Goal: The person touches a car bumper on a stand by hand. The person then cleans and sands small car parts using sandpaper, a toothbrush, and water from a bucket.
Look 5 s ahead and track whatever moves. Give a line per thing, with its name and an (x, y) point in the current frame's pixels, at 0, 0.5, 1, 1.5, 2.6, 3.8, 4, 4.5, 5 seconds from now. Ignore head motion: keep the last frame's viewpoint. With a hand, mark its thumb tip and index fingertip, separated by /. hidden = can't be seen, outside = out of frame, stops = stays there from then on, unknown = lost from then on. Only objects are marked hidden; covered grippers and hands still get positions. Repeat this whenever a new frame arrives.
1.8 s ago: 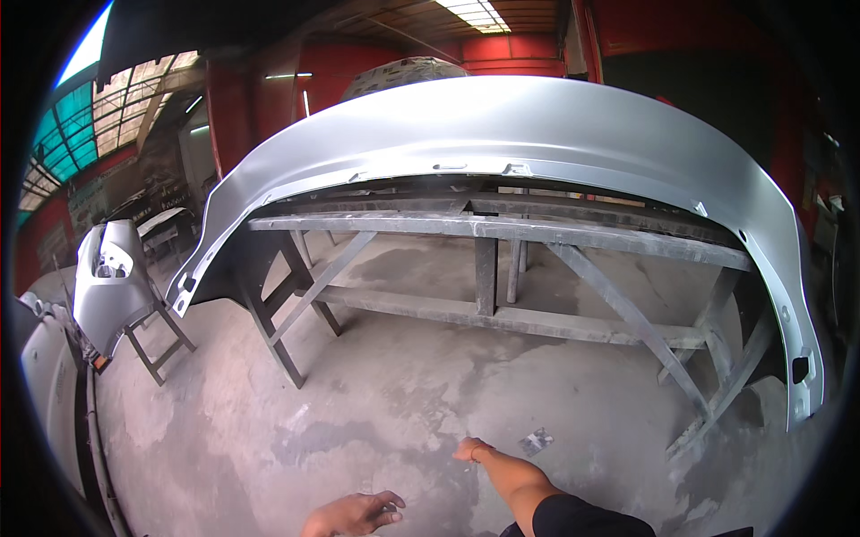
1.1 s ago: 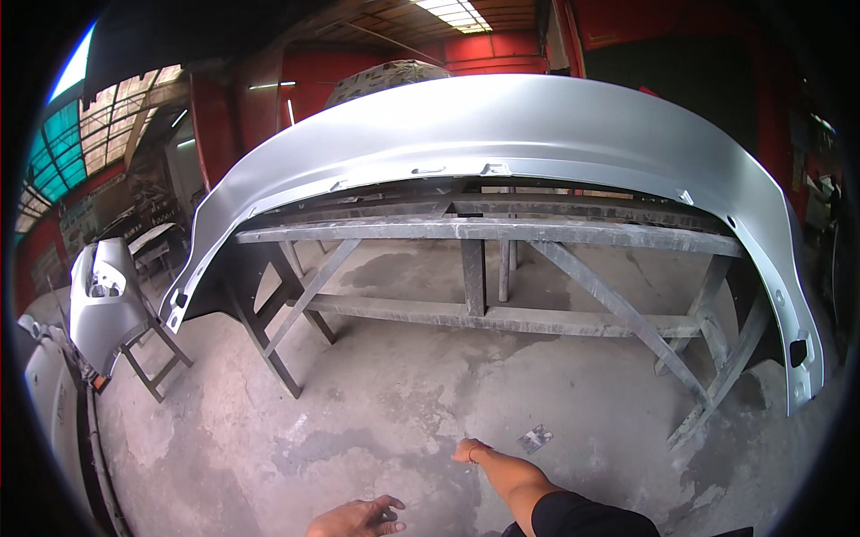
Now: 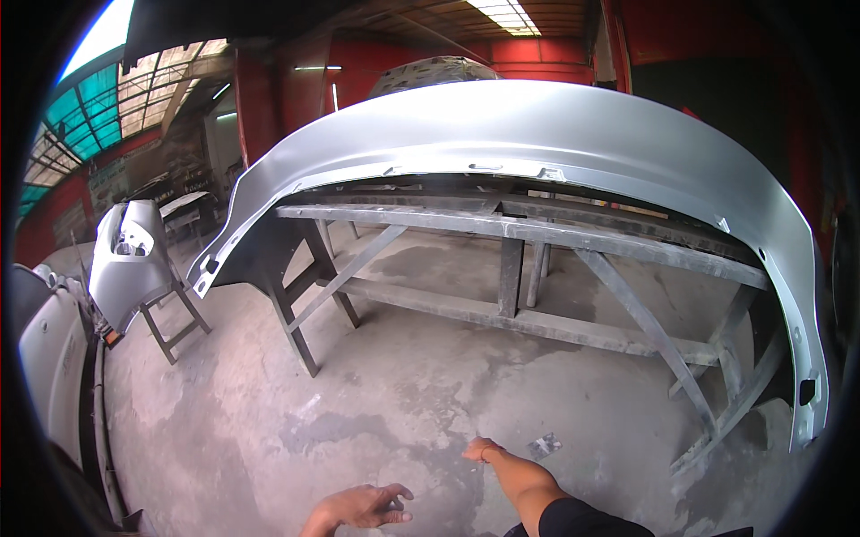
left hand: (412, 516)/(407, 498) (414, 518)/(409, 499) (412, 515)/(409, 497) (424, 530)/(417, 506) (415, 533)/(414, 510) (406, 529)/(407, 506) (400, 522)/(404, 504) (391, 508)/(389, 496) (386, 518)/(393, 512)
right hand: (465, 455)/(476, 457) (468, 455)/(478, 459) (467, 454)/(476, 458) (474, 457)/(486, 461) (484, 460)/(495, 464) (473, 462)/(477, 460) (472, 461)/(476, 460) (470, 459)/(469, 456) (469, 459)/(468, 457)

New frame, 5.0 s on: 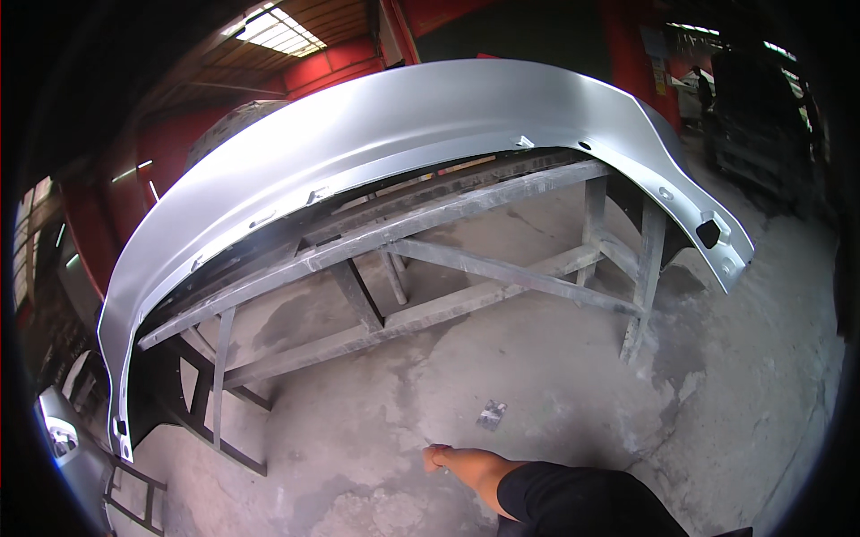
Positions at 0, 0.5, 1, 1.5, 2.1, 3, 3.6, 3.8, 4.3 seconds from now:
small silver door handle end cap: hidden hidden hidden hidden hidden (332, 523) (335, 523) (301, 529) hidden
left hand: outside outside outside outside outside (350, 529)/(306, 509) (355, 524)/(329, 507) (319, 532)/(294, 523) unknown
right hand: (435, 465)/(434, 463) (434, 464)/(432, 461) (434, 463)/(433, 460) (433, 463)/(431, 460) (433, 466)/(436, 462) (428, 470)/(435, 464) (433, 464)/(441, 460) (437, 460)/(442, 458) (440, 438)/(441, 438)

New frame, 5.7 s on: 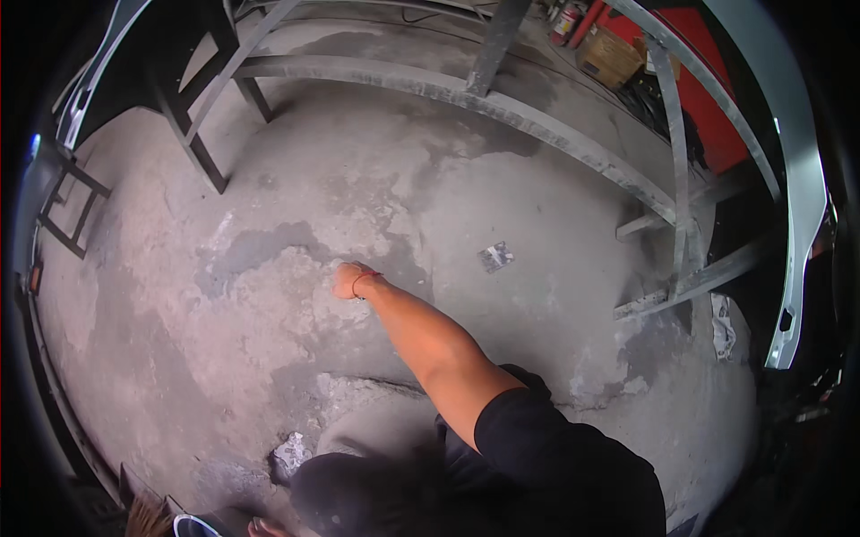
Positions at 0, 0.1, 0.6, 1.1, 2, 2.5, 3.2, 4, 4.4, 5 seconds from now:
left hand: (267, 526)/(258, 526) (258, 509)/(247, 507) (249, 509)/(236, 508) outside outside outside outside outside outside outside
right hand: (335, 288)/(337, 283) (345, 284)/(346, 280) (249, 376)/(256, 378) (264, 402)/(270, 400) outside outside outside outside outside outside

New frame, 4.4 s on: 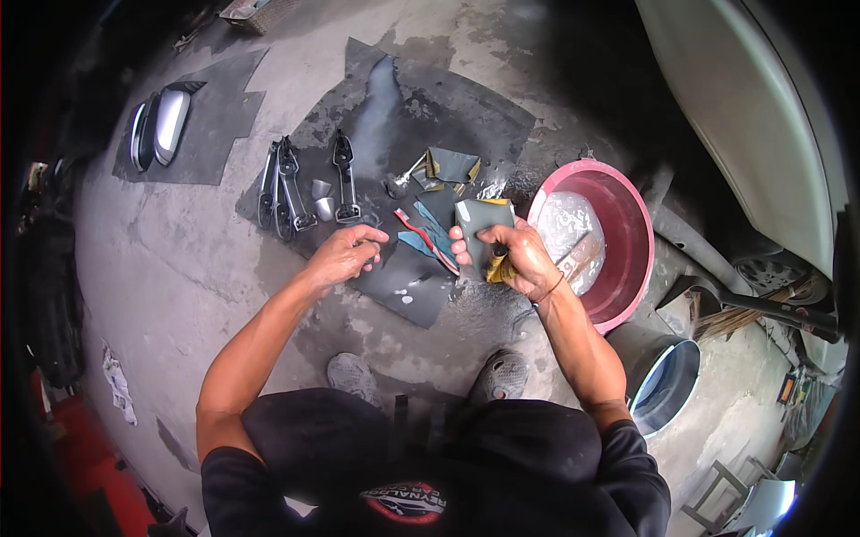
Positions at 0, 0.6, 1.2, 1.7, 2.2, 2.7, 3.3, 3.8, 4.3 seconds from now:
small silver door handle end cap: hidden hidden hidden hidden hidden (424, 284) (391, 243) (428, 259) (387, 245)
folded gray sandpaper with yellow backing: (485, 235) (458, 258) (437, 276) (450, 278) (469, 256) (477, 257) (557, 222) (458, 282) (461, 246)
left hand: (379, 244)/(388, 240) (405, 237)/(410, 252) (424, 275)/(423, 278) (415, 261)/(411, 259) (421, 273)/(425, 271) (437, 317)/(457, 274) (411, 250)/(412, 220) (440, 268)/(433, 203) (410, 247)/(392, 203)
right hand: (485, 231)/(466, 219) (483, 221)/(442, 239) (439, 319)/(440, 254) (494, 236)/(456, 244) (523, 224)/(479, 224) (465, 279)/(463, 238) (553, 224)/(558, 224) (461, 309)/(441, 258) (444, 274)/(450, 239)

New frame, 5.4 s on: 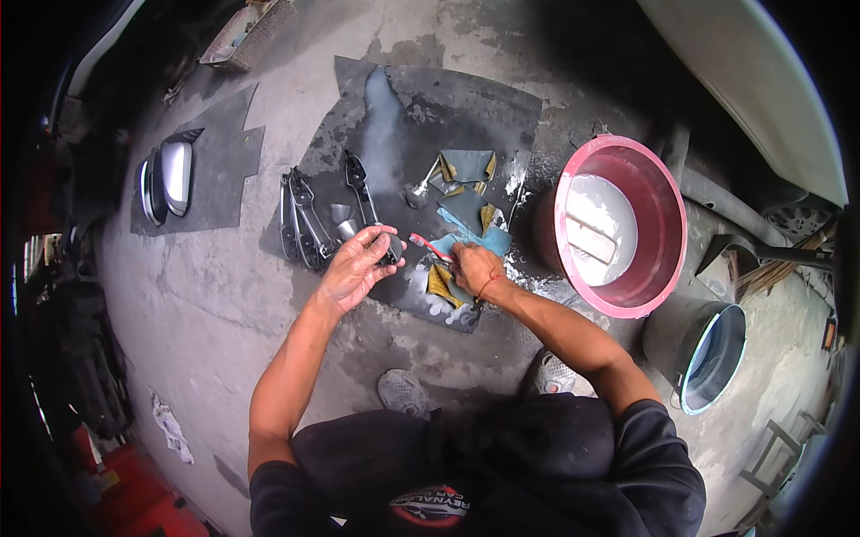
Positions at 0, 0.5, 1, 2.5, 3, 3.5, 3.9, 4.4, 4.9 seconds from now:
small silver door handle end cap: (390, 250) (374, 254) (378, 261) (403, 264) (385, 257) (378, 253) (391, 268) (387, 279) (395, 273)
red toothbrush: (438, 252) (470, 242) (452, 252) (426, 267) (426, 278) (414, 304) (434, 275) (432, 285) (440, 272)
left hand: (383, 238)/(393, 233) (360, 223)/(376, 244) (369, 227)/(385, 251) (373, 225)/(392, 250) (367, 222)/(385, 245) (364, 225)/(378, 244) (385, 227)/(400, 254) (393, 236)/(400, 267) (387, 228)/(399, 257)
right hand: (449, 263)/(459, 259) (488, 258)/(482, 245) (479, 278)/(470, 255) (447, 298)/(433, 271) (451, 296)/(435, 268) (446, 318)/(427, 291) (458, 300)/(443, 273) (469, 309)/(447, 285) (476, 295)/(456, 268)

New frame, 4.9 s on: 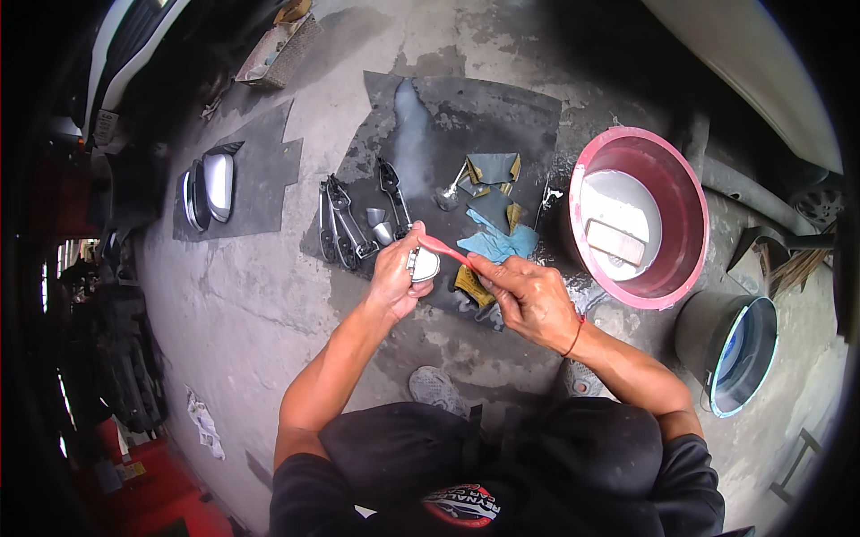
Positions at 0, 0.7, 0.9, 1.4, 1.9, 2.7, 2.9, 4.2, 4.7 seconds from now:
small silver door handle end cap: (423, 264) (437, 255) (435, 264) (424, 255) (367, 213) (630, 195) (659, 196) (475, 224) (470, 222)
red toothbrush: (460, 258) (480, 231) (459, 264) (446, 289) (462, 311) (674, 158) (689, 160) (517, 223) (501, 248)
left hand: (416, 223)/(427, 250) (419, 221)/(430, 247) (417, 220)/(428, 245) (412, 222)/(421, 248) (353, 184)/(380, 201) (623, 222)/(621, 217) (655, 204)/(659, 196) (459, 192)/(473, 214) (456, 196)/(474, 213)
right hand: (499, 284)/(478, 257) (504, 273)/(490, 243) (493, 293)/(473, 265) (482, 307)/(462, 280) (509, 306)/(488, 280) (681, 179)/(684, 161) (685, 184)/(685, 168) (544, 261)/(525, 227) (534, 277)/(516, 249)

